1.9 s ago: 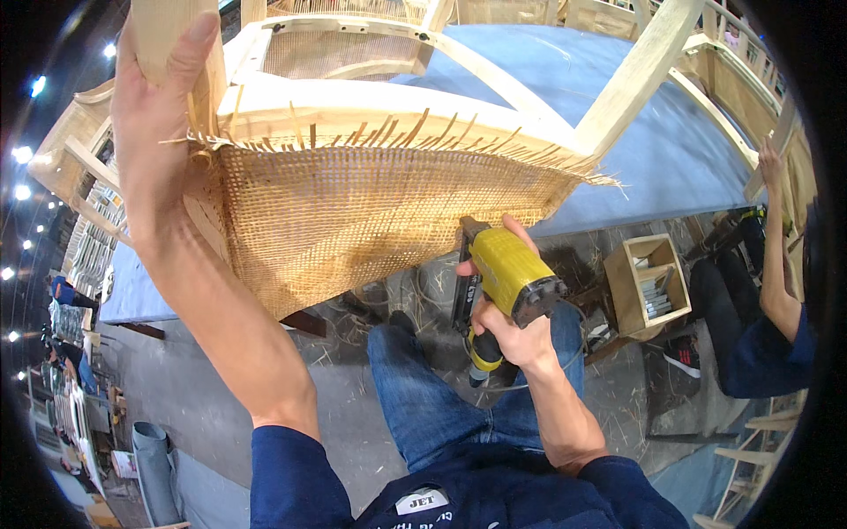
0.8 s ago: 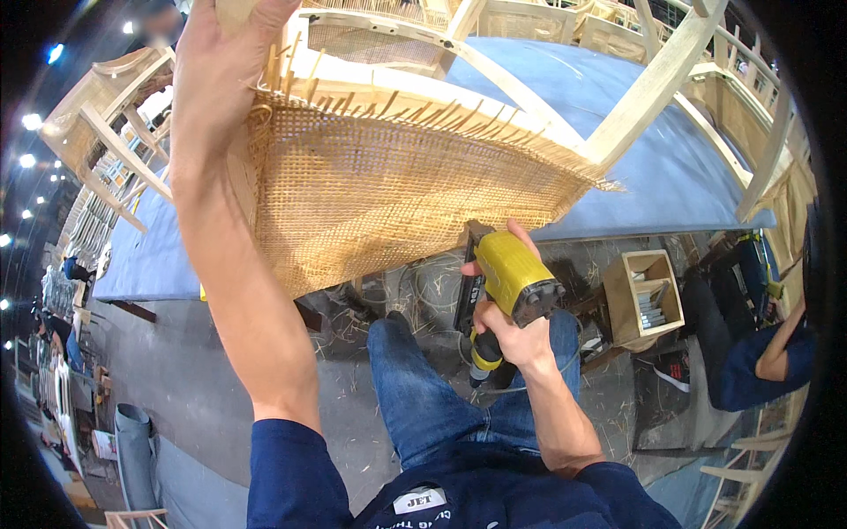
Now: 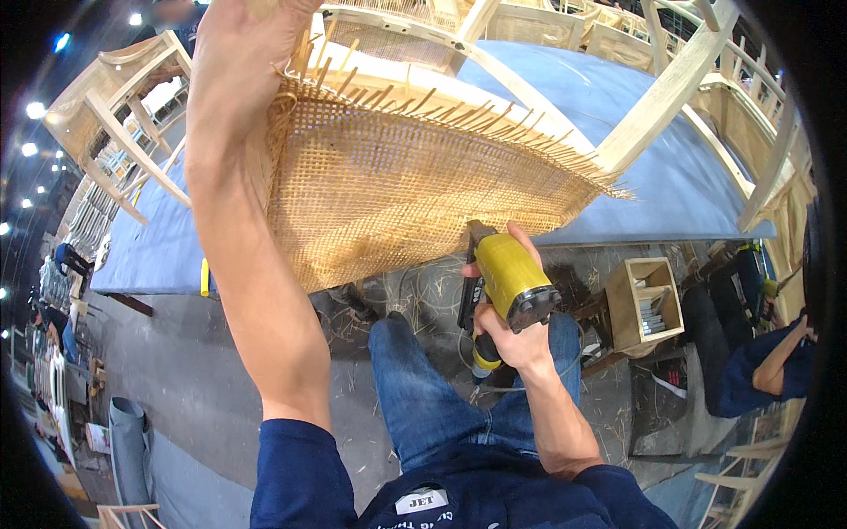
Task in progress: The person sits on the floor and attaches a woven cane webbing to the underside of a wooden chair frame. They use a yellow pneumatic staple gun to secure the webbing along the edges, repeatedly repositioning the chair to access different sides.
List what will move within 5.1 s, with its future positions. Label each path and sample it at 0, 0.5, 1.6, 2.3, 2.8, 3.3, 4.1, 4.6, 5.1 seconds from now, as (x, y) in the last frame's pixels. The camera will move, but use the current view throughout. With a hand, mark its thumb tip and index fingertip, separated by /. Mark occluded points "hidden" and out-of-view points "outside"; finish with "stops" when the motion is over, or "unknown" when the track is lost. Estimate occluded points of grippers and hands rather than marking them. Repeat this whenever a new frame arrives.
wooden chair with cane webbing: (423, 132) (434, 140) (585, 131) (579, 127) (595, 131) (565, 138) (555, 146) (536, 157) (499, 156)
yellow pneumatic staple gun: (507, 286) (509, 276) (593, 274) (589, 274) (579, 272) (578, 278) (574, 289) (565, 285) (554, 295)
right hand: (483, 311)/(508, 227) (489, 308)/(510, 228) (582, 304)/(579, 236) (575, 304)/(575, 225) (568, 308)/(565, 230) (564, 316)/(557, 235) (557, 321)/(557, 238) (550, 320)/(552, 238) (545, 329)/(547, 247)

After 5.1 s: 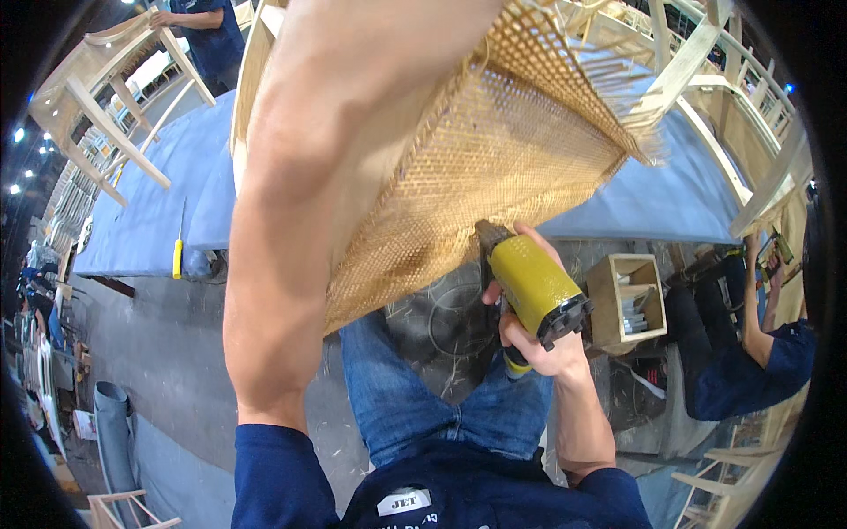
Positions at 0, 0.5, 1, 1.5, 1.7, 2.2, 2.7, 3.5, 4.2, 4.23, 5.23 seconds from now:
wooden chair with cane webbing: (463, 132) (479, 125) (469, 124) (460, 93) (449, 84) (441, 90) (440, 96) (427, 91) (424, 107) (426, 106) (411, 93)
yellow pneumatic staple gun: (532, 290) (533, 289) (535, 298) (549, 283) (545, 265) (523, 238) (515, 242) (497, 250) (485, 259) (485, 258) (471, 263)
left hand: outside outside (448, 40)/outside (370, 180)/(320, 116) (380, 183)/(332, 114) (378, 194)/(334, 130) (387, 199)/(336, 127) (391, 205)/(336, 129) (396, 211)/(341, 135) (399, 213)/(344, 137) (393, 202)/(339, 130)
right hand: (520, 325)/(528, 239) (515, 326)/(521, 237) (512, 332)/(525, 248) (528, 308)/(542, 230) (521, 286)/(534, 211) (506, 265)/(511, 192) (497, 271)/(504, 192) (478, 282)/(488, 198) (464, 284)/(474, 204) (465, 283)/(475, 205) (451, 294)/(459, 210)

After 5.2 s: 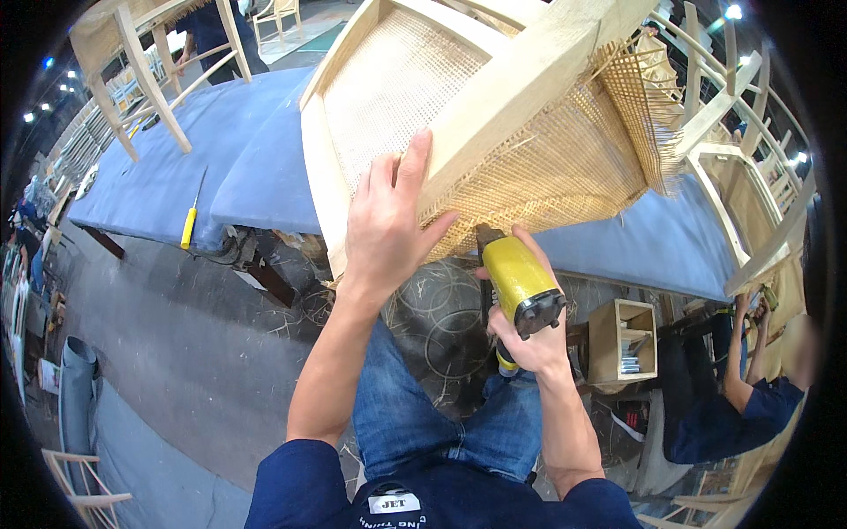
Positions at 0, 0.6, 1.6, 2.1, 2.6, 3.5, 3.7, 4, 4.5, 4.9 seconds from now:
wooden chair with cane webbing: (490, 112) (485, 118) (514, 126) (502, 125) (504, 134) (502, 125) (492, 135) (495, 139) (487, 150) (489, 135)
yellow pneumatic staple gun: (517, 287) (516, 286) (544, 309) (537, 298) (528, 295) (517, 302) (513, 307) (504, 307) (493, 317) (483, 316)
left hand: (447, 216)/(418, 131) (449, 219)/(421, 131) (458, 249)/(417, 178) (455, 253)/(414, 189) (456, 256)/(416, 189) (455, 251)/(417, 186) (453, 257)/(417, 189) (444, 261)/(417, 193) (436, 267)/(418, 200) (431, 263)/(419, 194)
right hand: (494, 315)/(511, 235) (489, 313)/(508, 239) (520, 334)/(544, 258) (517, 319)/(533, 249) (517, 322)/(527, 247) (495, 336)/(512, 252) (490, 339)/(508, 257) (496, 329)/(503, 254) (484, 338)/(489, 261) (475, 336)/(484, 260)

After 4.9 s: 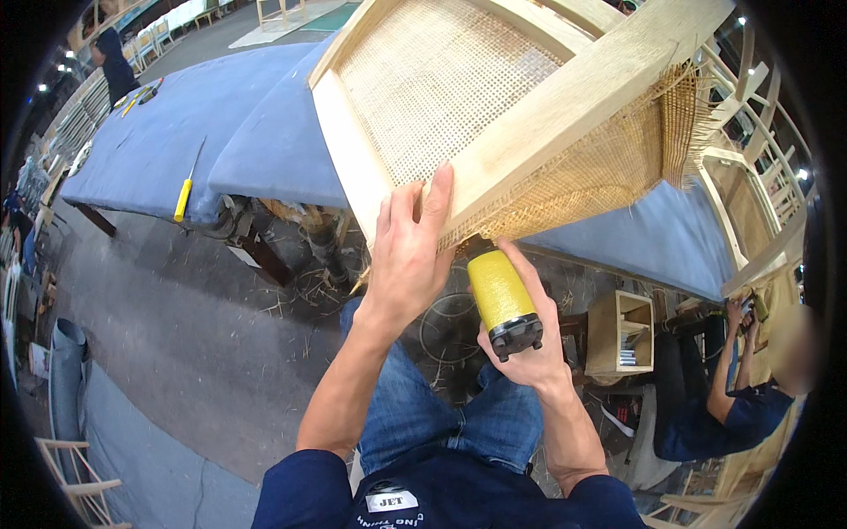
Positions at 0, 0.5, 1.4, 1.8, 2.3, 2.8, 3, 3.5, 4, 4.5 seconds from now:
wooden chair with cane webbing: (516, 112) (520, 119) (511, 126) (515, 124) (521, 133) (509, 143) (511, 142) (489, 149) stops
yellow pneumatic staple gun: (502, 296) (493, 301) (473, 308) (463, 314) (454, 306) (441, 317) (439, 314) (423, 336) (415, 324) (416, 341)
left hand: (446, 240)/(442, 166) (440, 243)/(441, 168) (430, 255)/(443, 178) (411, 242)/(424, 182) (403, 247)/(426, 191) (390, 246)/(416, 195) (380, 239)/(410, 190) (353, 219)/(379, 177) (349, 221)/(386, 183) (359, 230)/(372, 174)
right hand: (491, 317)/(505, 238) (477, 331)/(492, 246) (455, 341)/(472, 253) (450, 337)/(471, 260) (448, 347)/(464, 251) (432, 353)/(454, 262) (430, 344)/(454, 259) (416, 358)/(446, 286) (408, 343)/(439, 273) (408, 362)/(438, 290)

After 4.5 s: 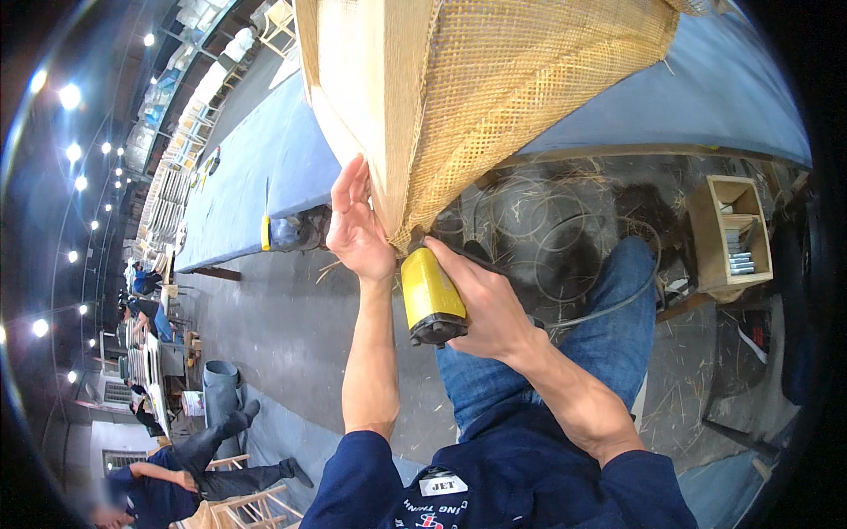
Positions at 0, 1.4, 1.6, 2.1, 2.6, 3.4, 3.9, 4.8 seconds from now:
wooden chair with cane webbing: (450, 73) outside outside outside outside outside outside outside
yellow pneumatic staple gun: (431, 291) (539, 285) (681, 199) (722, 79) (746, 95) (747, 98) (736, 87) (730, 83)
left hand: (338, 211)/(347, 158) (415, 190)/(363, 149) (418, 188)/(370, 144) (430, 194)/(419, 122) (549, 62)/(575, 9) (545, 39)/outside (328, 220)/(332, 179) (341, 198)/(359, 182)
right hand: (436, 313)/(435, 236) (524, 299)/(531, 225) (639, 222)/(656, 136) (711, 104)/(720, 59) (696, 88)/(708, 62) (698, 92)/(706, 61) (701, 94)/(705, 59) (683, 42)/(687, 30)

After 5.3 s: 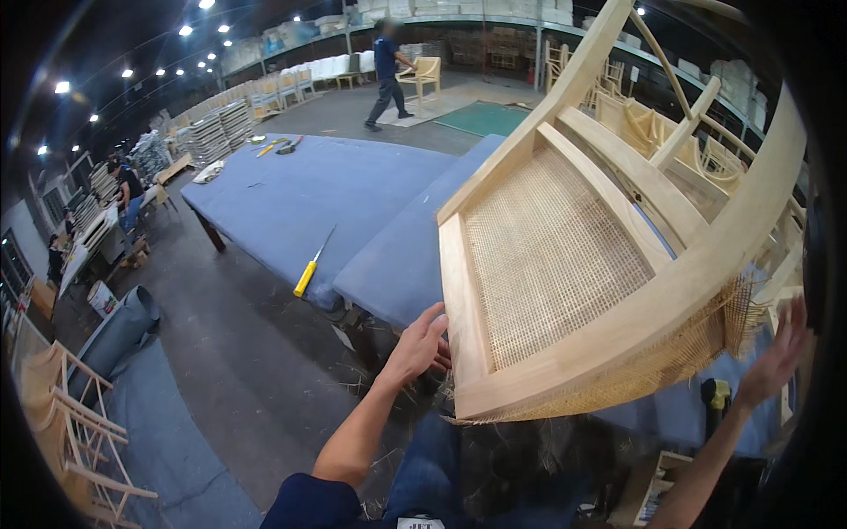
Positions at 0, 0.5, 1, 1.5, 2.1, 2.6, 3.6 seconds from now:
wooden chair with cane webbing: (609, 245) (614, 244) (623, 243) (627, 243) (622, 250) (656, 242) (707, 263)
left hand: (441, 319)/(446, 310) (461, 351)/(465, 333) (467, 391)/(473, 374) (467, 396)/(469, 377) (461, 387)/(454, 366) (547, 43)/(507, 19) (643, 3)/outside
right hand: (790, 333)/(801, 303) (776, 135)/(783, 127) unknown

